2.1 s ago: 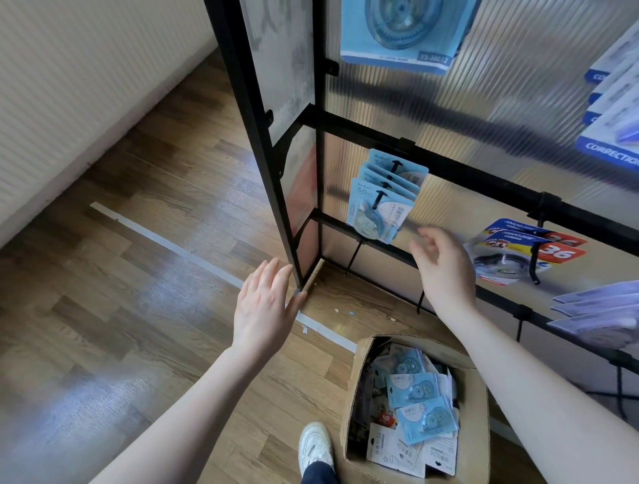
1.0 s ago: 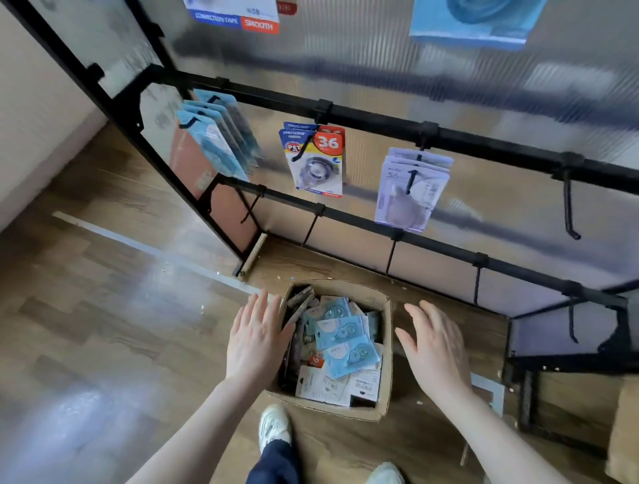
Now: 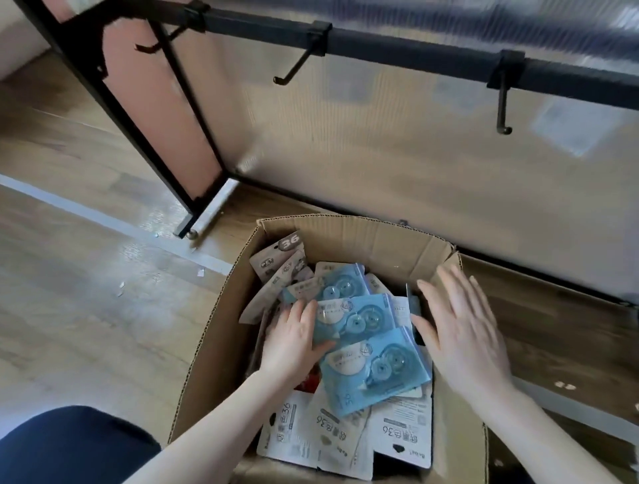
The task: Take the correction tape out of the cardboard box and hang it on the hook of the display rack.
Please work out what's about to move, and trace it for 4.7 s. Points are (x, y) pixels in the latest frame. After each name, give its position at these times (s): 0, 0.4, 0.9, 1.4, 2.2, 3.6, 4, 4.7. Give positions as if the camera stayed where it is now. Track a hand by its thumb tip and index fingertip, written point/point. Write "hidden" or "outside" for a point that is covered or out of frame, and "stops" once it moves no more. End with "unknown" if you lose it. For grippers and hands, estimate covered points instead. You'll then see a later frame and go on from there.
blue correction tape pack: (354, 319) (351, 320) (330, 301) (283, 320) (287, 326) hidden hidden hidden
blue correction tape pack: (374, 370) (374, 370) (374, 370) (374, 370) (361, 380) hidden hidden hidden
left hand: (335, 336)/(314, 294) (338, 341)/(306, 296) (311, 307)/(301, 314) (280, 287)/(280, 284) (296, 327)/(283, 295) outside unknown
right hand: (418, 311)/(426, 284) (425, 304)/(432, 295) (421, 309)/(427, 315) (385, 360)/(386, 325) (354, 377)/(337, 333) unknown

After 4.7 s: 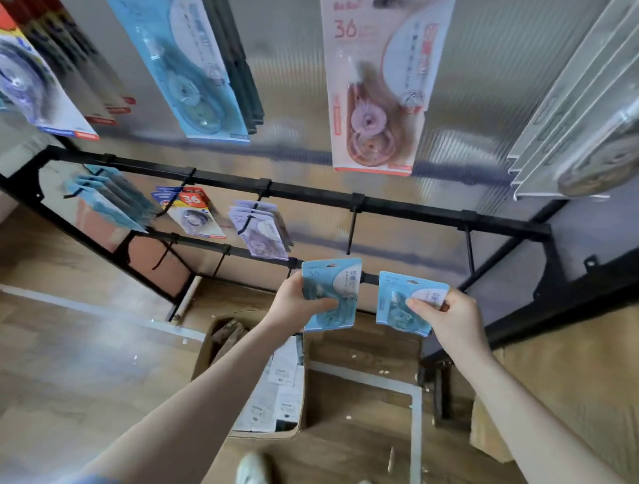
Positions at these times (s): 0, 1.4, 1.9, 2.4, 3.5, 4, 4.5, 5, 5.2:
blue correction tape pack: (332, 292) (348, 279) (352, 254) (354, 237) (361, 224) stops
blue correction tape pack: (409, 303) (405, 319) (409, 319) (406, 310) (353, 279) (354, 287) (359, 265) (359, 248) (359, 245)
left hand: (334, 302)/(328, 276) (346, 281)/(340, 254) (348, 256)/(340, 234) (346, 240)/(337, 220) (264, 291)/(258, 282) (255, 314)/(251, 305) (257, 316)/(252, 308) (249, 314)/(243, 303) (245, 316)/(240, 302)
right hand: (407, 299)/(417, 295) (401, 315)/(410, 305) (404, 316)/(412, 306) (402, 304)/(410, 295) (356, 258)/(355, 258) (355, 267)/(354, 270) (360, 249)/(360, 246) (362, 236)/(365, 234) (371, 243)/(379, 235)

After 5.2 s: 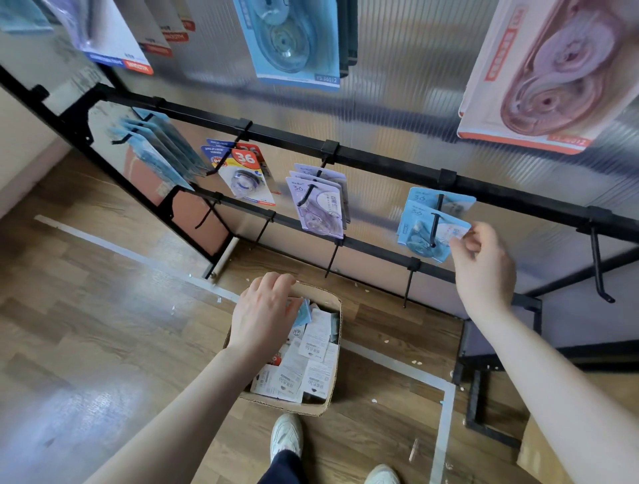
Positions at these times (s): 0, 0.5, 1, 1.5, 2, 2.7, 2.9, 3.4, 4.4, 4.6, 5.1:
blue correction tape pack: (301, 312) (301, 312) (301, 312) (301, 312) (301, 312) (301, 312) (298, 310) (300, 313) (287, 311) (281, 315) (269, 324)
left hand: (296, 298)/(290, 282) (277, 331)/(265, 303) (223, 345)/(210, 312) (206, 329)/(195, 300) (270, 342)/(261, 323) (287, 319)/(268, 315) (290, 315)/(268, 316) (295, 320)/(271, 313) (274, 324)/(275, 320) (269, 323)/(272, 322) (250, 322)/(252, 319)
right hand: (457, 235)/(466, 226) (427, 285)/(443, 262) (325, 295)/(335, 275) (293, 304)/(302, 283) (308, 314)/(309, 297) (326, 321)/(324, 308) (324, 319)/(324, 309) (325, 318)/(323, 310) (323, 319)/(322, 310) (324, 322)/(321, 311) (305, 313)/(304, 300)

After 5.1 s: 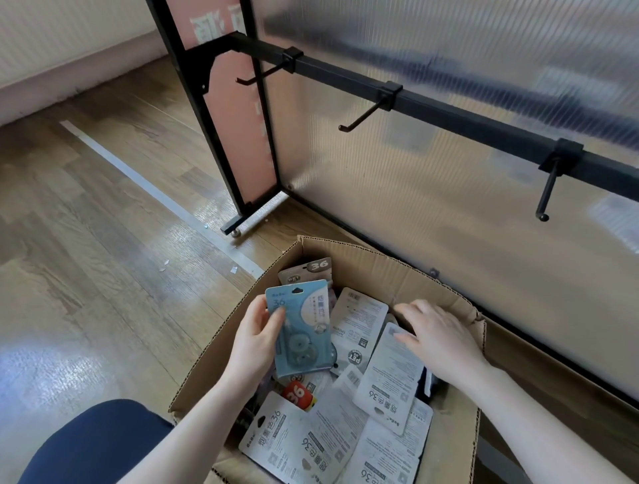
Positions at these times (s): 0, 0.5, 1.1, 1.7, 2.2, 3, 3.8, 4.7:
blue correction tape pack: (301, 327) (301, 324) (307, 323) (313, 322) (315, 322) (305, 315) (309, 125) hidden
pink correction tape pack: (390, 379) (390, 379) (392, 379) (389, 379) (389, 381) (375, 354) outside hidden
left hand: (281, 303)/(288, 299) (283, 297)/(288, 297) (288, 296)/(293, 293) (295, 294)/(300, 293) (299, 294)/(303, 291) (286, 289)/(292, 289) (247, 9)/(274, 25) unknown
right hand: (391, 322)/(391, 297) (367, 396)/(367, 350) (417, 413)/(366, 348) (404, 405)/(355, 349) (411, 403)/(353, 351) (384, 349)/(364, 346) outside unknown

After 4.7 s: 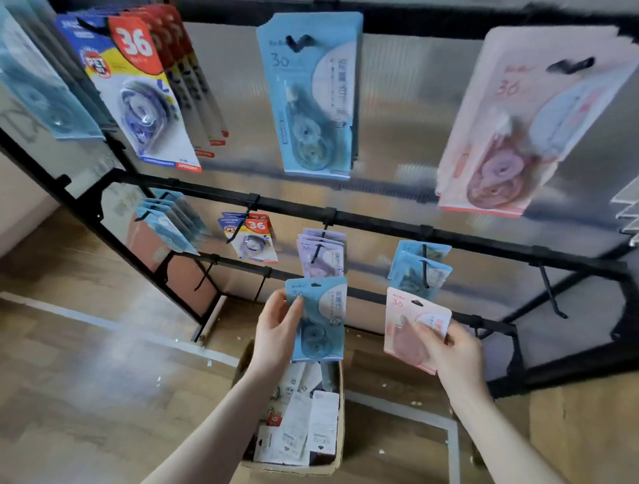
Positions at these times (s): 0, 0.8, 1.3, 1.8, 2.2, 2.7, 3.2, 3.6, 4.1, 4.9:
blue correction tape pack: (318, 318) (414, 313) (404, 312) (402, 291) (410, 264) (412, 283) stops
pink correction tape pack: (414, 330) (501, 336) (505, 337) (520, 342) (526, 347) (516, 327) (510, 290) stops
left hand: (301, 299)/(305, 299) (412, 289)/(408, 297) (402, 288)/(400, 296) (401, 273)/(401, 275) (396, 270)/(393, 266) (386, 303)/(384, 295) (371, 316)/(367, 309) (371, 323)/(361, 317) (348, 344)/(343, 332) (197, 353)/(199, 347)
right hand: (416, 323)/(420, 319) (526, 325)/(528, 322) (532, 328)/(533, 324) (562, 326)/(559, 328) (571, 329)/(567, 332) (556, 309)/(549, 314) (554, 284)/(546, 290) (546, 297)/(551, 291) (512, 320)/(521, 309) (319, 332)/(334, 314)

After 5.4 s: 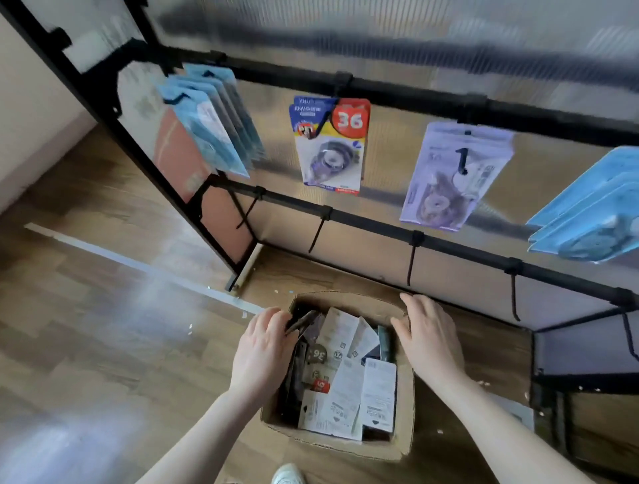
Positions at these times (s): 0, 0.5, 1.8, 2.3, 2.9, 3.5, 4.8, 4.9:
pink correction tape pack: (345, 396) (345, 396) (354, 390) (328, 358) (324, 354) stops
blue correction tape pack: (383, 342) (383, 342) (383, 342) (383, 342) (383, 342) (383, 347) (369, 332) (371, 332)
left hand: (293, 333)/(287, 323) (322, 362)/(332, 343) (345, 398)/(356, 387) (324, 359)/(325, 358) (326, 360)/(324, 347) stops
right hand: (395, 318)/(404, 298) (385, 335)/(388, 319) (390, 333)/(390, 321) (387, 338)/(385, 325) (383, 341)/(388, 319) (390, 339)/(380, 335) (368, 317)/(372, 317) (370, 319)/(369, 312)

